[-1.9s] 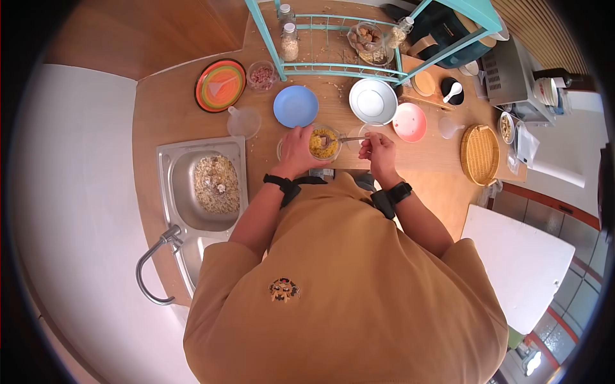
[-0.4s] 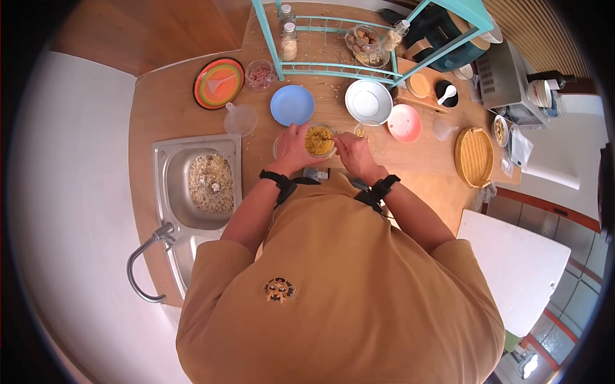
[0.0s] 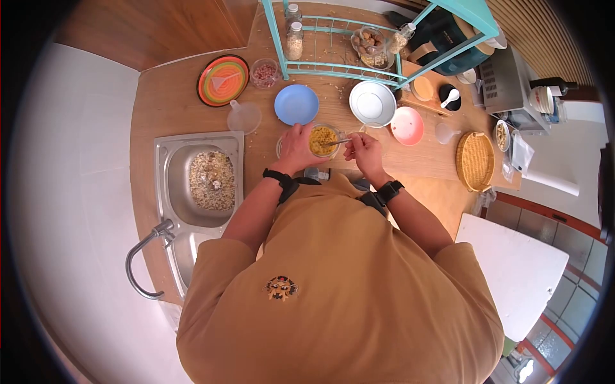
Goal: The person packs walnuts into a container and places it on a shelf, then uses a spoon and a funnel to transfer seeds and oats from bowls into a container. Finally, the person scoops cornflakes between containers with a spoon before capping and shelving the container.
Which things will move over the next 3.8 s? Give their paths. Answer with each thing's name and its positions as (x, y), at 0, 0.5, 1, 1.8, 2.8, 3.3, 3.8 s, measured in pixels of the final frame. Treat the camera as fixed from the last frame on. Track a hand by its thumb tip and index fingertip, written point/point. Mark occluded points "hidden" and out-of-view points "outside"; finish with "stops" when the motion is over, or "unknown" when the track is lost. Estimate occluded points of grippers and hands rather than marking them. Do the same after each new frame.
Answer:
long metal spoon: (339, 142) (349, 141) (383, 139) (338, 138) (349, 141) (392, 138) (399, 139)
right hand: (353, 135)/(346, 140) (376, 136)/(369, 139) (419, 144)/(411, 144) (343, 140)/(340, 139) (376, 138)/(368, 141) (424, 147)/(416, 146) (419, 153)/(413, 152)

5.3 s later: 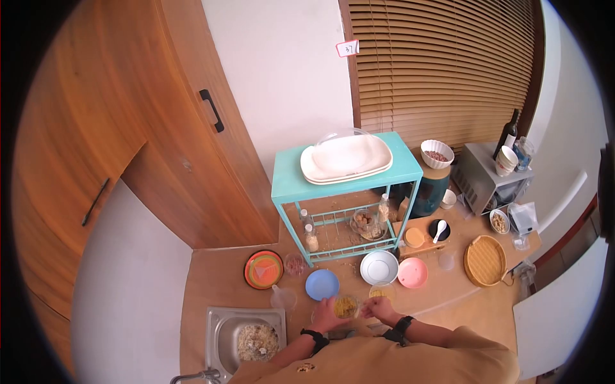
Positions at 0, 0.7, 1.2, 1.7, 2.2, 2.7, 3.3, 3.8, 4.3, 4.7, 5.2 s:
long metal spoon: (359, 309) (364, 305) (365, 305) (367, 303) (397, 290) (385, 288) (351, 302) (360, 303) (367, 300) (383, 292) (395, 291)
right hand: (366, 303)/(363, 307) (380, 299)/(377, 303) (385, 299)/(382, 303) (385, 300)/(381, 302) (420, 290)/(414, 291) (404, 292)/(401, 292) (354, 301)/(352, 302) (373, 297)/(369, 300) (387, 293)/(383, 295) (405, 287)/(400, 289) (415, 288)/(410, 290)

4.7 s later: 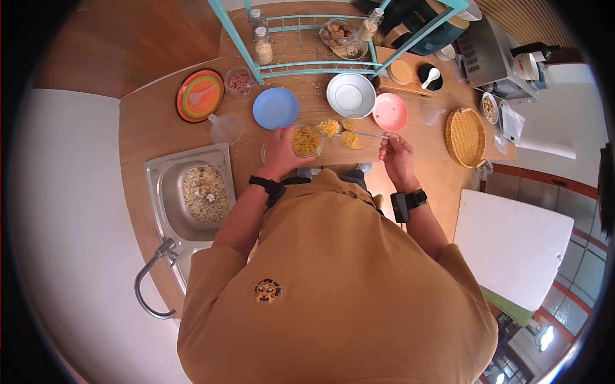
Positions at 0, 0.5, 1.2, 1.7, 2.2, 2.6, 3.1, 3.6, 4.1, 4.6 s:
long metal spoon: (360, 133) (377, 137) (316, 140) (326, 142) (334, 139) (359, 132) (375, 139) (316, 140) (317, 144) (329, 139)
right hand: (392, 135)/(385, 136) (404, 142)/(397, 142) (324, 140)/(321, 139) (345, 136)/(338, 138) (361, 135)/(355, 137) (395, 136)/(387, 135) (403, 141)/(395, 142) (331, 147)/(327, 146) (327, 137)/(323, 140) (348, 132)/(341, 134)

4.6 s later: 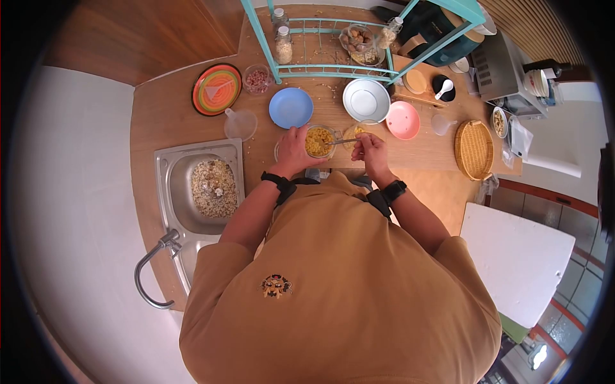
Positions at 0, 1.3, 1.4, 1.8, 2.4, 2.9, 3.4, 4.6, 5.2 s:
long metal spoon: (343, 141) (385, 141) (386, 140) (338, 139) (330, 144) (344, 142) (351, 140) (377, 131) (331, 144)
right hand: (363, 136)/(355, 138) (412, 144)/(403, 145) (406, 147)/(401, 148) (363, 142)/(359, 143) (339, 141)/(334, 144) (365, 137)/(357, 139) (382, 138)/(374, 139) (402, 145)/(396, 143) (337, 140)/(334, 144)

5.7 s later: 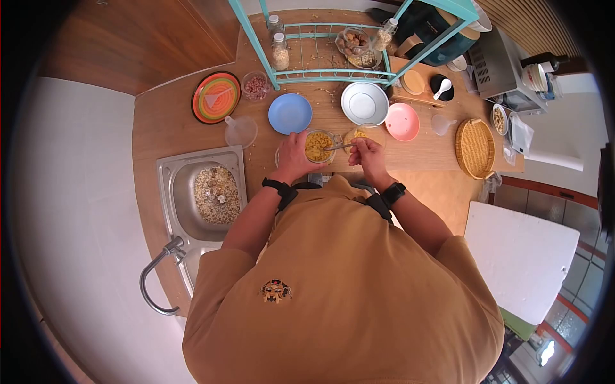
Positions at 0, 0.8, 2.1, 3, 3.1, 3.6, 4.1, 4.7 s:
long metal spoon: (339, 147) (353, 141) (332, 144) (341, 148) (344, 148) (350, 145) (391, 139) (333, 141)
right hand: (359, 140)/(351, 143) (383, 139)/(376, 139) (338, 146)/(336, 143) (360, 141)/(352, 143) (363, 141)/(356, 143) (378, 140)/(371, 142) (426, 147)/(418, 146) (355, 142)/(351, 143)

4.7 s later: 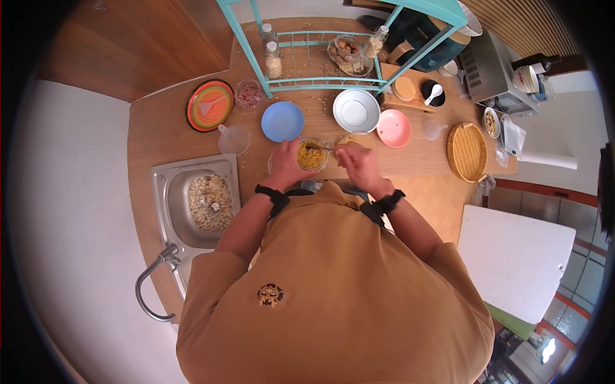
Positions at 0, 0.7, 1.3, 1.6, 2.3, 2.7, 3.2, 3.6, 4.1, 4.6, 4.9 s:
long metal spoon: (325, 148) (325, 155) (337, 155) (340, 154) (349, 150) (385, 148) (381, 141) (320, 150) (325, 156) (338, 157) (340, 156)
right hand: (346, 149)/(342, 149) (337, 149)/(330, 153) (356, 149)/(349, 151) (364, 148)/(357, 151) (379, 149)/(372, 149) (419, 156)/(411, 154) (411, 154)/(403, 152) (327, 151)/(326, 151) (339, 151)/(332, 154) (357, 153)/(351, 154) (365, 152)/(358, 154)

